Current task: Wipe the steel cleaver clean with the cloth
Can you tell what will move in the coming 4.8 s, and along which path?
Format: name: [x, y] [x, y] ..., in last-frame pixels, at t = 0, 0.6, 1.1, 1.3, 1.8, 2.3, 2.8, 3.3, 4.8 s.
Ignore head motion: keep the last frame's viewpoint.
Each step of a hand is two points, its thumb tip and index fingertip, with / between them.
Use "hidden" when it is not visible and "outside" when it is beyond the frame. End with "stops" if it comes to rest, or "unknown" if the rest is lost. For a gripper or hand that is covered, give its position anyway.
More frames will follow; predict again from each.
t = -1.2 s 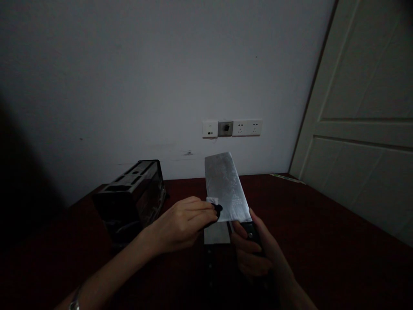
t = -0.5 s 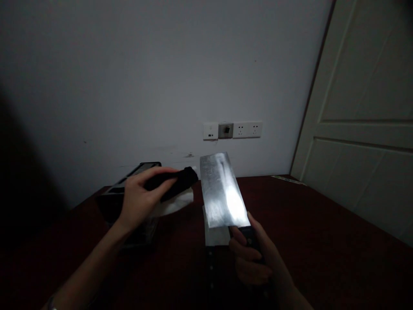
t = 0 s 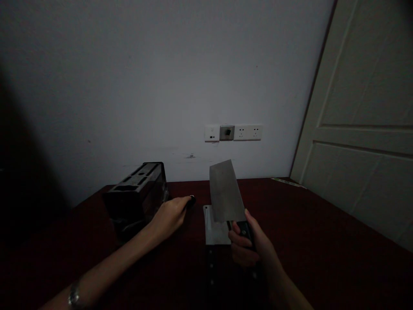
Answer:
steel cleaver with black handle: [230, 203] [226, 206] [223, 211] [221, 212] [220, 211] [219, 209] [222, 208] [225, 212] [204, 198]
black and white cloth: [185, 207] [180, 244] [179, 255] [168, 264] [168, 264] [168, 264] [168, 264] [168, 264] hidden
left hand: [186, 207]/[194, 199] [189, 275]/[197, 240] [195, 258]/[201, 242] [200, 251]/[204, 259] [215, 239]/[222, 254] [215, 229]/[226, 239] [214, 219]/[225, 248] [215, 220]/[226, 253] [194, 201]/[204, 218]
right hand: [242, 211]/[239, 233] [236, 211]/[231, 235] [231, 214]/[226, 237] [229, 212]/[224, 235] [224, 212]/[218, 234] [219, 214]/[214, 234] [217, 217]/[218, 240] [221, 222]/[218, 255] [177, 274]/[171, 266]

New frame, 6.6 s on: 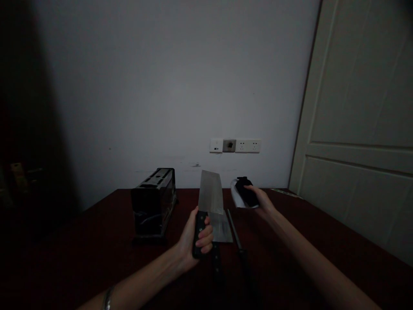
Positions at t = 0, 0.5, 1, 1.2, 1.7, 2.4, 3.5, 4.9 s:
steel cleaver with black handle: [210, 201] [211, 205] [210, 208] [210, 209] [210, 212] [206, 204] [207, 205] [207, 190]
black and white cloth: [245, 193] [230, 167] [210, 183] [210, 183] [212, 189] [204, 214] [211, 185] [228, 187]
left hand: [198, 208]/[207, 224] [199, 214]/[205, 231] [198, 218]/[205, 234] [198, 217]/[204, 234] [199, 219]/[205, 237] [193, 220]/[201, 234] [194, 216]/[201, 231] [197, 203]/[204, 218]
right hand: [245, 186]/[245, 189] [229, 171]/[225, 163] [211, 190]/[204, 179] [210, 189]/[204, 180] [210, 194]/[204, 186] [204, 230]/[194, 213] [212, 192]/[205, 181] [223, 180]/[225, 180]

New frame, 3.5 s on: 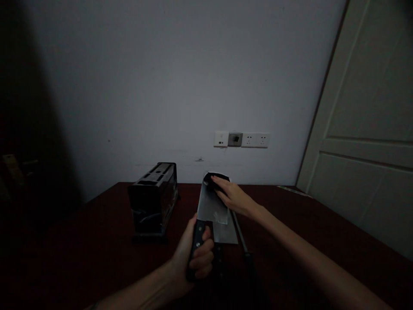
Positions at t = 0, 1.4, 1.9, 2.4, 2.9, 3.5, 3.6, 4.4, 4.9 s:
steel cleaver with black handle: [212, 207] [212, 189] [217, 194] stops
black and white cloth: [216, 183] [237, 189] [232, 191] [220, 202] [223, 201] [220, 207] [217, 209] [214, 213] [216, 216]
left hand: [197, 217]/[205, 238] [200, 203]/[209, 222] [203, 207]/[211, 228] [203, 208]/[211, 227] [205, 209]/[212, 229] [215, 230]/[212, 230] [216, 233]/[213, 230] [214, 237]/[211, 235] [216, 239]/[209, 240]
right hand: [217, 191]/[210, 178] [232, 180]/[233, 179] [227, 195]/[227, 190] [216, 206]/[213, 201] [217, 204]/[216, 199] [214, 213]/[213, 208] [213, 215]/[211, 210] [212, 219]/[208, 214] [214, 223]/[212, 217]

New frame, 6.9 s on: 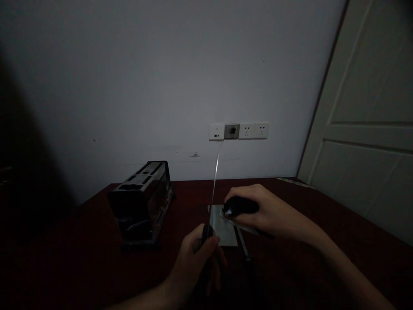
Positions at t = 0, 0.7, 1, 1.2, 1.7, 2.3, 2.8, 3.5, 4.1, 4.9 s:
steel cleaver with black handle: [212, 196] [216, 197] [216, 198] [216, 198] [218, 197] [214, 205] [204, 202] [208, 202] [205, 203] [204, 210]
black and white cloth: [241, 209] [226, 221] [226, 223] [224, 219] [224, 223] [253, 201] [249, 196] [225, 219] [217, 226] [215, 228]
left hand: [217, 234]/[219, 245] [220, 238]/[221, 248] [219, 238]/[222, 249] [219, 240]/[222, 252] [221, 240]/[223, 249] [209, 228]/[217, 237] [218, 235]/[213, 241] [221, 240]/[217, 243] [221, 240]/[220, 241] [221, 244]/[216, 248]
right hand: [232, 218]/[226, 215] [219, 227]/[212, 225] [218, 228]/[214, 228] [218, 226]/[212, 224] [221, 228]/[216, 227] [238, 200]/[235, 197] [236, 199]/[233, 194] [222, 228]/[216, 225] [221, 229]/[216, 230] [219, 232]/[216, 233]

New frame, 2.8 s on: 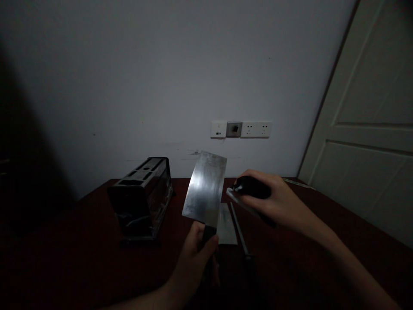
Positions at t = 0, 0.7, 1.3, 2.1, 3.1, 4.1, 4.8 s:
black and white cloth: [251, 195] [226, 216] [217, 223] [215, 226] [213, 227] [232, 207] [232, 206]
left hand: [218, 233]/[213, 239] [222, 238]/[217, 240] [221, 238]/[220, 238] [221, 242]/[216, 246] [222, 241]/[220, 236] [213, 225]/[209, 234] [212, 223]/[217, 237]
right hand: [238, 197]/[235, 192] [223, 226]/[217, 223] [221, 227]/[216, 228] [220, 230]/[216, 230] [218, 229]/[210, 231] [220, 197]/[218, 192] [219, 199]/[220, 193]

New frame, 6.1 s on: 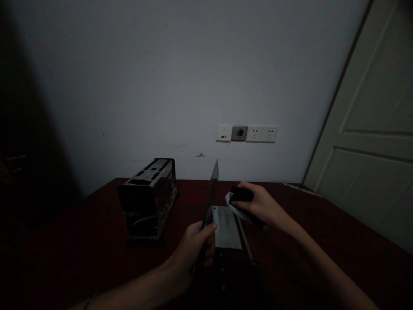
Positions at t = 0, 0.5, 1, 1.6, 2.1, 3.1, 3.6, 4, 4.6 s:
steel cleaver with black handle: [210, 200] [207, 200] [209, 200] [210, 201] [208, 200] [212, 202] [200, 195] stops
black and white cloth: [243, 203] [220, 222] [219, 221] [218, 221] [220, 222] [222, 220] [239, 210] [224, 236] [201, 275]
left hand: [218, 223]/[211, 237] [215, 222]/[208, 236] [217, 227]/[209, 237] [217, 228]/[209, 238] [216, 224]/[208, 238] [220, 227]/[212, 239] [210, 212]/[203, 221] [208, 210]/[201, 221] [206, 207]/[198, 216]
right hand: [234, 203]/[235, 198] [220, 221]/[212, 220] [218, 222]/[212, 219] [216, 224]/[214, 221] [222, 219]/[215, 221] [219, 222]/[216, 222] [229, 205]/[231, 202] [202, 241]/[199, 236] [172, 304]/[174, 299]

